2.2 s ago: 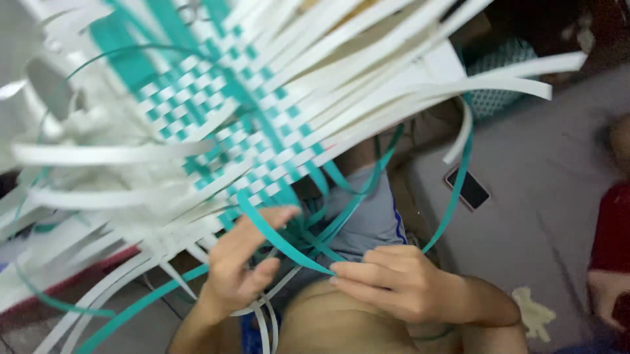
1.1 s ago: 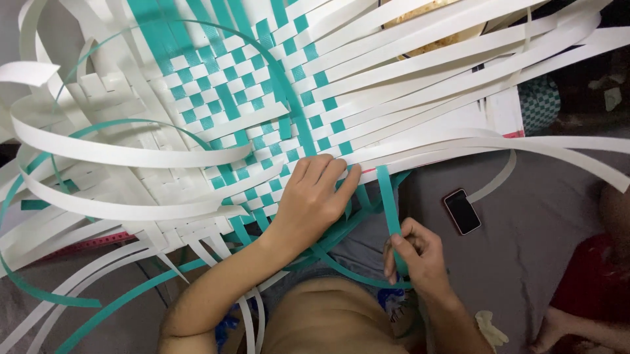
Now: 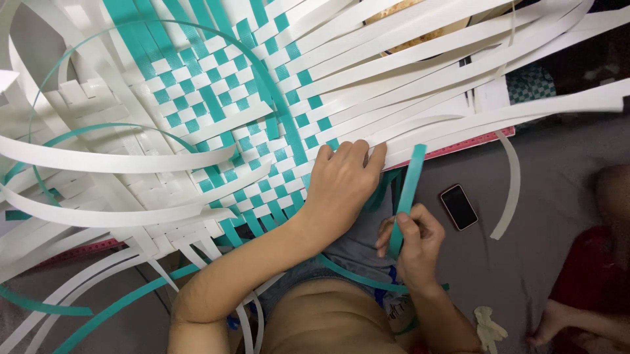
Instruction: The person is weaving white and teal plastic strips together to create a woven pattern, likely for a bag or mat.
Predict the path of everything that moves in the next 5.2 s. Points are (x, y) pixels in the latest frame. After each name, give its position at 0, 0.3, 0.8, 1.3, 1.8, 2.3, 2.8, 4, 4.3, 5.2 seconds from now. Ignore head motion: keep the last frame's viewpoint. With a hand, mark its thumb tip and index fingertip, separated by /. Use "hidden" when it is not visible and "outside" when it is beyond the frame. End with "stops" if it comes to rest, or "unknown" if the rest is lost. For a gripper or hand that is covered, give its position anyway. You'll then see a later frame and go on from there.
teal plastic strip: (400, 228) (393, 227) (387, 224) (380, 215) (381, 217) (385, 214) (386, 211) (378, 207) (382, 193) (379, 197)
white and teal woven mat: (226, 128) (225, 125) (222, 128) (214, 122) (208, 121) (206, 121) (205, 124) (204, 118) (204, 115) (202, 123)
left hand: (362, 157)/(376, 149) (371, 162)/(381, 148) (364, 153)/(377, 143) (331, 142)/(341, 134) (327, 142)/(347, 131) (329, 141)/(346, 131) (340, 141)/(345, 130) (328, 136)/(334, 116) (334, 141)/(334, 115) (341, 108)/(356, 102)
right hand: (402, 210)/(396, 230) (391, 199)/(382, 211) (378, 187)/(369, 185) (371, 202)/(369, 221) (375, 196)/(364, 218) (380, 189)/(369, 210) (378, 186)/(370, 202) (370, 177)/(362, 200) (377, 168)/(366, 190) (365, 161)/(362, 184)

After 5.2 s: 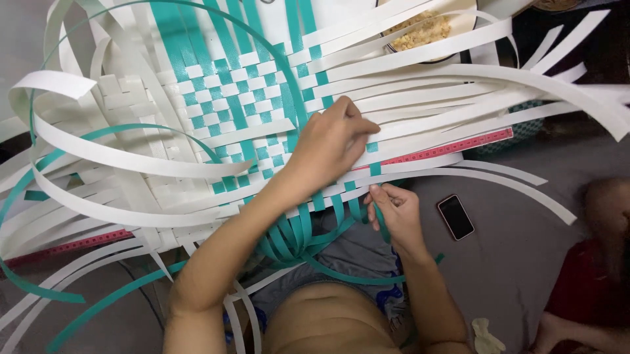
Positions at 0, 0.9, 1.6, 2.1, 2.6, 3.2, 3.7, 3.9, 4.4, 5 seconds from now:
teal plastic strip: (381, 218) (381, 202) (400, 195) (403, 193) (399, 190) (405, 197) (388, 200) (383, 201) (380, 201) (376, 203)
left hand: (359, 134)/(373, 130) (376, 127)/(399, 129) (399, 137)/(416, 130) (399, 132)/(419, 127) (403, 134)/(414, 125) (360, 127)/(359, 120) (340, 133)/(348, 121) (334, 133)/(342, 121) (329, 132)/(342, 117) (354, 118)/(352, 89)
right hand: (372, 183)/(366, 204) (386, 175)/(371, 194) (399, 194)/(386, 204) (403, 191)/(390, 199) (410, 176)/(398, 178) (406, 195)/(393, 208) (386, 196)/(377, 213) (383, 195)/(375, 215) (380, 197)/(374, 216) (375, 199)/(367, 218)

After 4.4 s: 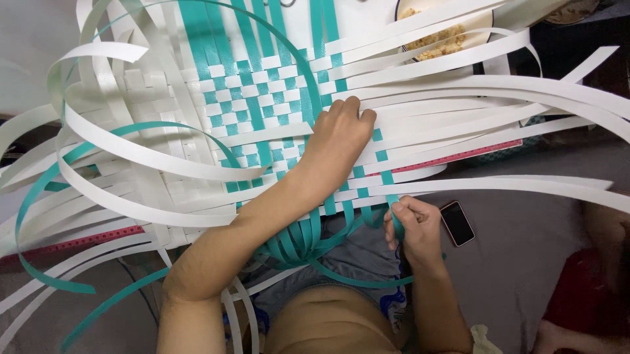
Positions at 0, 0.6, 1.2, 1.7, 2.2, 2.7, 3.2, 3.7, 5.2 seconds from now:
left hand: (348, 135)/(362, 121) (372, 122)/(372, 94) (370, 131)/(379, 110) (367, 145)/(376, 94) (367, 145)/(372, 98) (365, 143)/(373, 107) (362, 128)/(369, 115) (364, 129)/(369, 111) (367, 129)/(378, 112)
right hand: (394, 201)/(386, 220) (389, 203)/(379, 221) (395, 202)/(383, 219) (400, 204)/(387, 220) (394, 207)/(382, 225) (394, 206)/(381, 223) (391, 206)/(379, 222) (392, 206)/(379, 224) (387, 190)/(375, 203)

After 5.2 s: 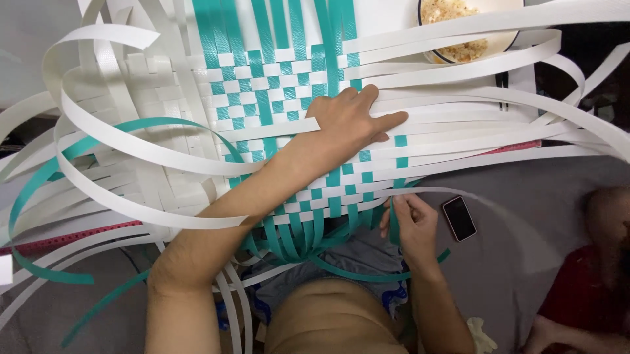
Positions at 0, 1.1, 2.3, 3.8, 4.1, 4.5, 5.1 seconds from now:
teal plastic strip: (396, 206) (396, 209) (402, 190) (402, 203) (403, 196) (405, 195) (404, 200)
left hand: (382, 131)/(396, 114) (394, 141)/(395, 139) (393, 117)/(402, 112) (361, 164)/(385, 143) (360, 136)/(382, 122) (380, 107)/(391, 104) (389, 95)/(395, 95)
right hand: (396, 195)/(382, 207) (399, 196)/(386, 208) (404, 195)/(389, 205) (406, 210)/(387, 208) (406, 201)/(390, 210) (406, 198)/(390, 214) (403, 207)/(388, 218)

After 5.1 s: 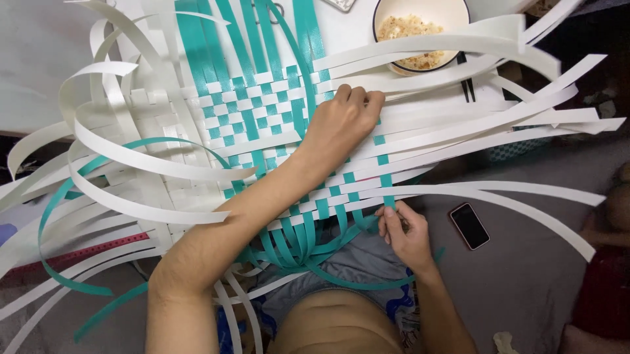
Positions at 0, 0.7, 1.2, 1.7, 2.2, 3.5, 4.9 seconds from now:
teal plastic strip: (389, 200) (390, 193) (390, 189) (392, 188) (393, 189) (396, 181) (407, 182)
left hand: (358, 103)/(362, 102) (359, 114)/(369, 102) (339, 108)/(355, 93) (340, 109)/(356, 94) (341, 108)/(356, 87) (348, 85)/(359, 83) (337, 98)/(344, 92)
right hand: (388, 206)/(376, 219) (390, 198)/(377, 214) (391, 195)/(380, 219) (391, 192)/(383, 214) (392, 195)/(384, 218) (397, 191)/(390, 206) (407, 189)/(399, 208)

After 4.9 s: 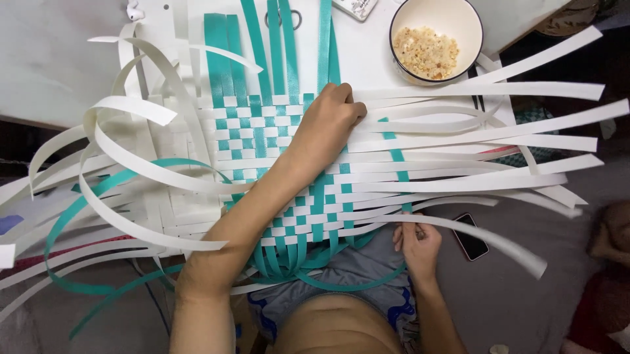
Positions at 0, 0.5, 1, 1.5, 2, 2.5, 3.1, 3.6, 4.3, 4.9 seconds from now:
teal plastic strip: (407, 206) (397, 208) (405, 214) (400, 211) (399, 206) (397, 196) (403, 195) (402, 194) (388, 198) (376, 196)
left hand: (352, 118)/(361, 114) (354, 111)/(362, 107) (356, 108)/(371, 117) (355, 97)/(370, 89) (354, 98)/(369, 101) (361, 98)/(384, 94) (357, 111)/(370, 106) (380, 93)/(376, 96) (343, 34)/(343, 28) (330, 110)/(336, 92)
right hand: (406, 213)/(395, 230) (397, 215)/(386, 236) (403, 223)/(392, 239) (400, 219)/(389, 237) (396, 207)/(388, 229) (396, 205)/(389, 223) (405, 205)/(394, 221) (402, 206)/(392, 223) (400, 231)/(391, 235) (380, 228)/(372, 237)

